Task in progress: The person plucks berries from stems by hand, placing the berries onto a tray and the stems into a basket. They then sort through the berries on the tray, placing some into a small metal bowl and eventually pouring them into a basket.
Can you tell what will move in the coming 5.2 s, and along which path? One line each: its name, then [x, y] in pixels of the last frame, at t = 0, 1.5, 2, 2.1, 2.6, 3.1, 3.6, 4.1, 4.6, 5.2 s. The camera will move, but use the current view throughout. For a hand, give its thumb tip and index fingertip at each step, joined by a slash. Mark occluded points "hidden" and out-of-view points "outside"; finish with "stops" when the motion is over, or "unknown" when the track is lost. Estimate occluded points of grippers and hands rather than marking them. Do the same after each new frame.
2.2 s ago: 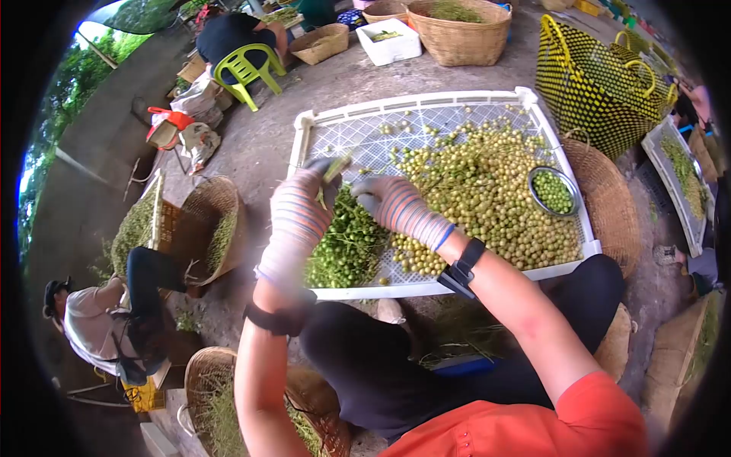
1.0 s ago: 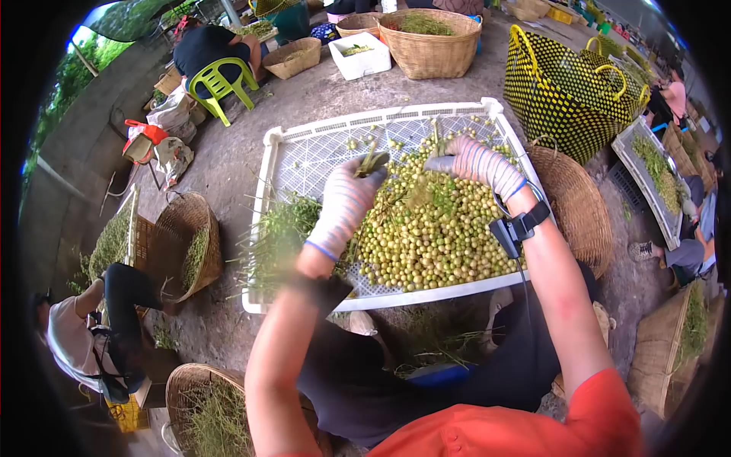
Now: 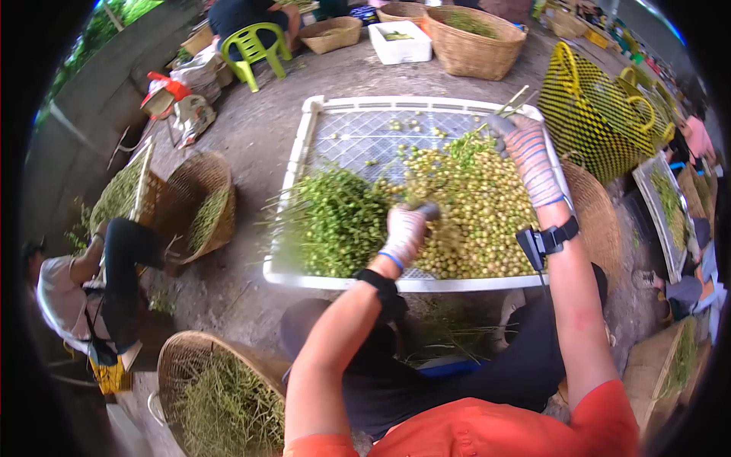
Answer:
bunch of green berry stems: [420, 206] [461, 174] [449, 179] [450, 179] [453, 181] [442, 166] [508, 292] [453, 172] [456, 170] [449, 168]
left hand: [434, 207]/[434, 207] [484, 187]/[486, 184] [477, 187]/[479, 184] [478, 186]/[479, 183] [476, 184]/[477, 180] [465, 170]/[466, 167] [507, 304]/[500, 289] [465, 181]/[458, 178] [474, 186]/[467, 189] [474, 177]/[467, 181]
right hand: [491, 122]/[487, 124] [489, 211]/[490, 187] [472, 217]/[471, 212] [475, 216]/[477, 211] [484, 220]/[489, 217] [504, 211]/[507, 197] [491, 192]/[482, 179] [495, 194]/[494, 190] [492, 222]/[481, 185] [473, 213]/[471, 196]

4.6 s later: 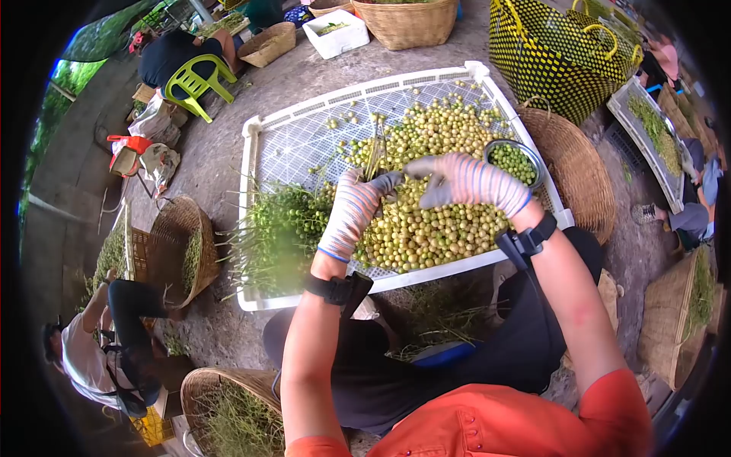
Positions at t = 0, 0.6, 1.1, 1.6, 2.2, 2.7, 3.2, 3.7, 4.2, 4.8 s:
bunch of green berry stems: [373, 163] [367, 162] [364, 162] [402, 174] hidden hidden hidden hidden hidden hidden
thin stem with yellow berries: hidden hidden hidden hidden hidden [384, 152] [410, 145] [412, 175] [365, 174] [389, 179]
left hand: [396, 175]/[393, 179] [392, 166]/[389, 171] [386, 162]/[390, 166] [427, 186]/[431, 189] [430, 207]/[437, 199] [359, 146]/[361, 142] [408, 152]/[408, 138] [414, 168]/[405, 156] [368, 157]/[382, 171] [393, 161]/[401, 159]
right hand: [423, 210]/[407, 169] [408, 202]/[405, 183] [408, 209]/[396, 195] [461, 175]/[477, 177] [480, 159]/[484, 151] [469, 171]/[473, 163] [426, 168]/[423, 135] [422, 168]/[415, 171] [466, 115]/[454, 116] [419, 178]/[416, 178]

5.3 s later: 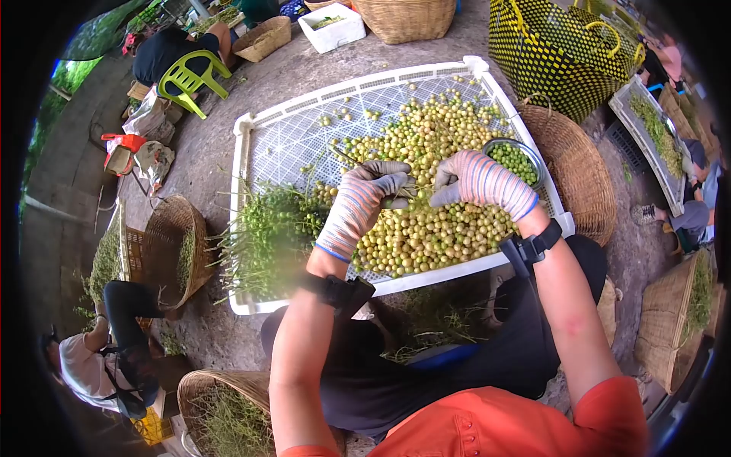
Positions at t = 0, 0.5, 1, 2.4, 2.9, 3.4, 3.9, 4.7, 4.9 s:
thin stem with yellow berries: [383, 182] [393, 182] [390, 182] [371, 171] [370, 171] [383, 175] [376, 173] [381, 184] [373, 186]
left hand: [400, 172]/[403, 168] [399, 169]/[403, 165] [405, 170]/[404, 166] [383, 162]/[384, 156] [379, 161]/[380, 154] [400, 167]/[399, 161] [387, 163]/[387, 156] [391, 170]/[391, 159] [391, 170]/[398, 164]
right hand: [434, 206]/[445, 191] [417, 204]/[407, 180] [426, 203]/[438, 197] [430, 205]/[436, 190] [418, 204]/[428, 206] [410, 182]/[420, 179] [412, 177]/[408, 191] [402, 193]/[411, 202] [450, 153]/[452, 159]

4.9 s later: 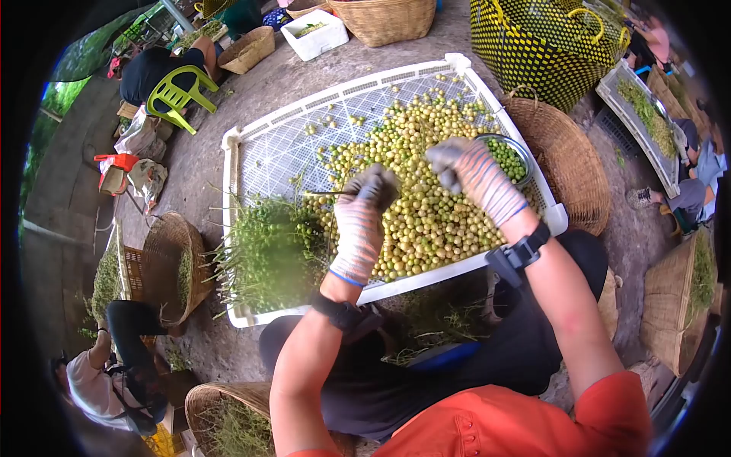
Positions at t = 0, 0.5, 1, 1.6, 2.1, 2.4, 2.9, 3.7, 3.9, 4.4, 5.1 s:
left hand: [373, 177]/[380, 169] [453, 315]/[468, 281] [372, 154]/[350, 149] [361, 161]/[374, 157] [370, 168]/[376, 166] [378, 172]/[382, 172] [365, 167]/[371, 169] [366, 165]/[372, 164] [372, 167]/[378, 168] stops
right hand: [431, 155]/[434, 160] [446, 158]/[449, 149] [403, 175]/[406, 170] [421, 197]/[399, 168] [390, 213]/[394, 210] [400, 214]/[413, 211] [417, 212]/[421, 181] [413, 200]/[429, 201] [395, 200]/[399, 191] [398, 200]/[404, 195] [401, 198]/[397, 193]

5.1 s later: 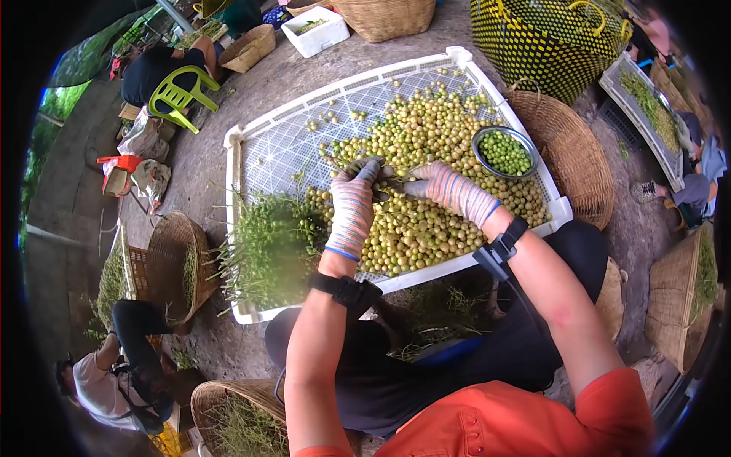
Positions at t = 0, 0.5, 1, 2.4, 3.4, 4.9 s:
branched sprig with yellow berries: [375, 181] [373, 177] [370, 178] [371, 173] [377, 172] [343, 171]
left hand: [373, 161]/[379, 160] [371, 160]/[377, 158] [373, 159]/[381, 159] [365, 157]/[376, 152] [379, 158]/[385, 146] [334, 150]/[341, 140]
right hand: [403, 192]/[399, 187] [405, 181]/[407, 176] [449, 148]/[451, 151] [408, 185]/[415, 193] [397, 177]/[401, 191] [428, 165]/[422, 181]

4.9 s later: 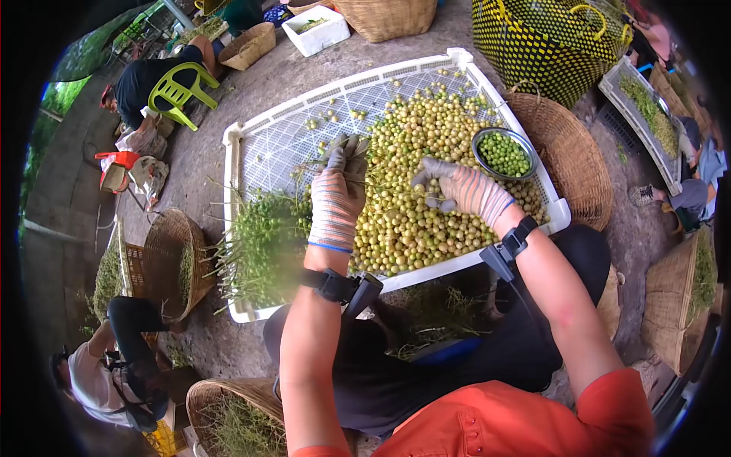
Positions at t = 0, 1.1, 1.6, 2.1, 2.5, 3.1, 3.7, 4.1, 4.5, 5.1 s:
branched sprig with yellow berries: [343, 169] [358, 179] hidden hidden hidden hidden hidden hidden hidden hidden
long dark-stalked berry sprig: hidden hidden [357, 180] [376, 165] [382, 178] [388, 179] [382, 182] [391, 181] stops
left hand: [334, 148]/[342, 138] [375, 170]/[388, 165] [357, 185]/[344, 164] [357, 167]/[350, 162] [384, 176]/[375, 175] [383, 185]/[371, 178] [380, 186]/[371, 185] [386, 187]/[377, 183] stops
right hand: [429, 165]/[421, 180] [446, 160]/[447, 157] [404, 186]/[404, 183] [431, 141]/[427, 139] [445, 133]/[424, 105] [428, 180]/[426, 163] [440, 147]/[439, 148] [419, 171]/[410, 170] [431, 163]/[424, 145] [415, 185]/[421, 176]

